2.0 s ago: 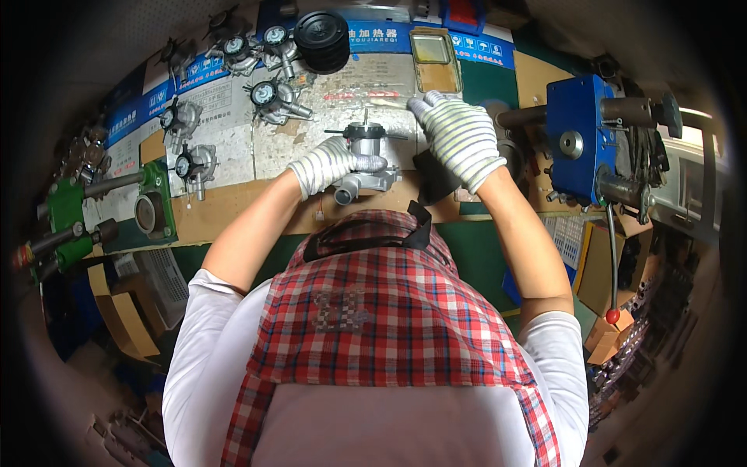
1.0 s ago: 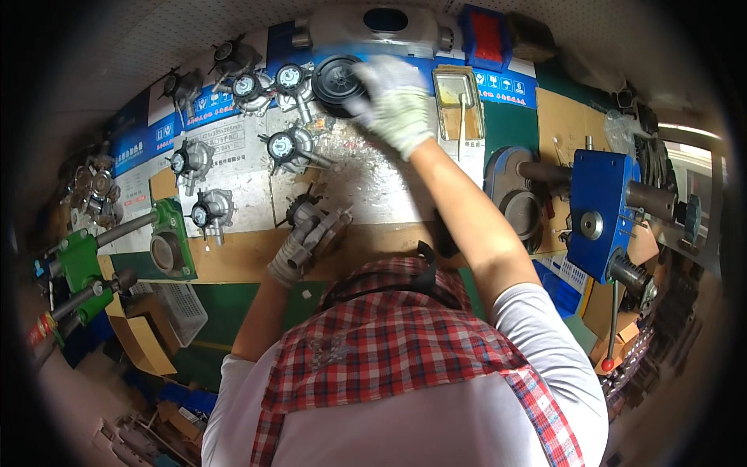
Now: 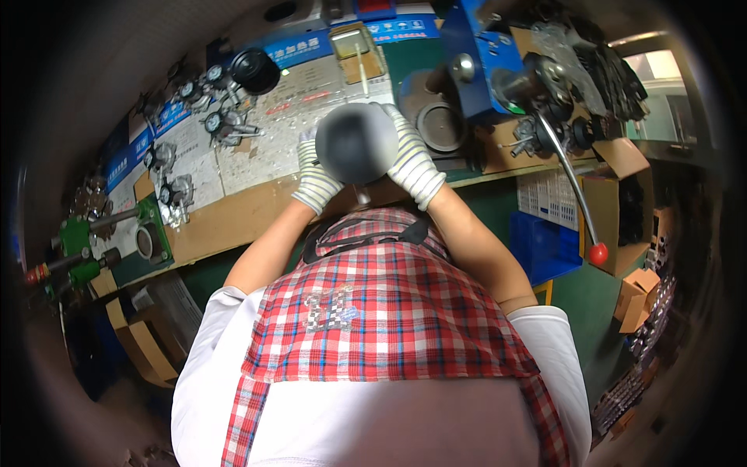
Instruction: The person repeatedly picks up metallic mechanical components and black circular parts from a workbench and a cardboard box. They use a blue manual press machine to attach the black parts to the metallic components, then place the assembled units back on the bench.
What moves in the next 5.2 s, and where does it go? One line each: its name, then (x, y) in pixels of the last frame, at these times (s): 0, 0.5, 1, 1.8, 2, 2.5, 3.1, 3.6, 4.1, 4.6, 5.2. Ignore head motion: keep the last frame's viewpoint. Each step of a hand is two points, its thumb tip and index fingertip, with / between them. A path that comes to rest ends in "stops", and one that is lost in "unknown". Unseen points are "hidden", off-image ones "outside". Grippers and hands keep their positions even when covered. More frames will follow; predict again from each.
cast metal blower housing with motor: (360, 184) (444, 154) (441, 147) (443, 144) (445, 145) (445, 144) (447, 142) (439, 147) (431, 164) (339, 145) (305, 126)
black round impeller: (354, 144) (406, 129) (443, 121) hidden hidden hidden (448, 123) (449, 124) (442, 160) (365, 206) (318, 174)
steel press lever with red knob: (574, 182) (574, 182) (574, 182) (553, 164) (519, 149) (513, 143) (488, 127) (559, 176) (571, 180) stops
left hand: (363, 157)/(353, 130) (449, 149)/(437, 133) (441, 138)/(431, 104) (459, 125)/(439, 86) (462, 125)/(443, 83) (461, 126)/(441, 83) (438, 119)/(412, 101) (436, 105)/(422, 110) (433, 168)/(402, 146) (345, 173)/(346, 145) (306, 147)/(310, 123)
right hand: (372, 112)/(370, 112) (456, 117)/(467, 101) (444, 120)/(453, 100) (552, 219)/(557, 198) (519, 193)/(525, 190) (508, 174)/(508, 180) (483, 146)/(486, 145) (581, 212)/(550, 189) (441, 164)/(441, 147) (376, 205)/(376, 172) (337, 185)/(337, 145)

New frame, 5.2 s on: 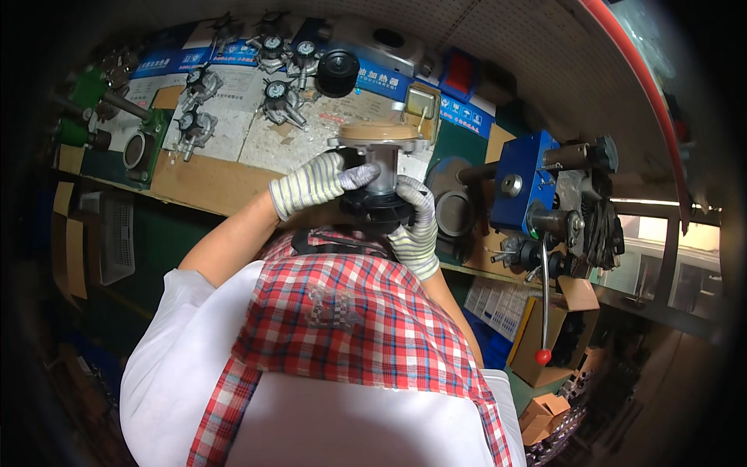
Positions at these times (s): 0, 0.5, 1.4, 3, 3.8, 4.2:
cast metal blower housing with motor: (378, 156) (356, 146) (349, 142) (332, 187) stops
black round impeller: (378, 204) (360, 192) (352, 188) hidden hidden hidden
dark gray cloth: (400, 203) (400, 203) (400, 203) (400, 203) (358, 147) (329, 183)
left hand: (376, 176)/(379, 155) (356, 162)/(366, 140) (349, 158)/(355, 140) (331, 172)/(324, 173) (352, 159)/(353, 139) (277, 194)/(287, 165)
right hand: (373, 219)/(399, 189) (358, 236)/(403, 163) (373, 202)/(409, 160) (350, 158)/(363, 158) (369, 179)/(374, 158) (328, 210)/(347, 185)

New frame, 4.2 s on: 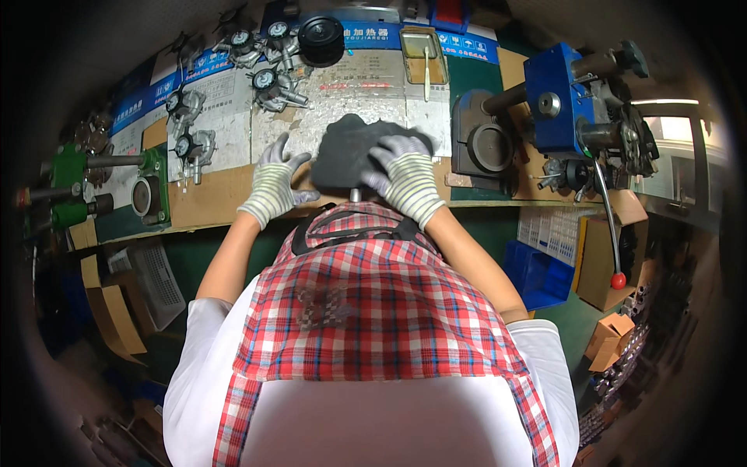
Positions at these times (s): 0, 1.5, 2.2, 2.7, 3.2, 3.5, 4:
cast metal blower housing with motor: (363, 160) (363, 160) (374, 118) (338, 115) (352, 69) (489, 38) (520, 73)
black round impeller: hidden hidden (391, 160) (363, 169) (383, 103) (503, 40) (540, 76)
dark gray cloth: (356, 152) (420, 163) stops
left hand: (304, 181)/(304, 149) (328, 106)/(320, 90) (385, 135)/(389, 122) (349, 143)/(366, 101) (338, 92)/(388, 117) (306, 103)/(340, 117) (274, 91)/(255, 81)
right hand: (365, 180)/(376, 149) (442, 143)/(461, 155) (460, 151)/(467, 141) (385, 199)/(408, 134) (392, 87)/(396, 88) (514, 37)/(514, 57) (515, 61)/(508, 65)

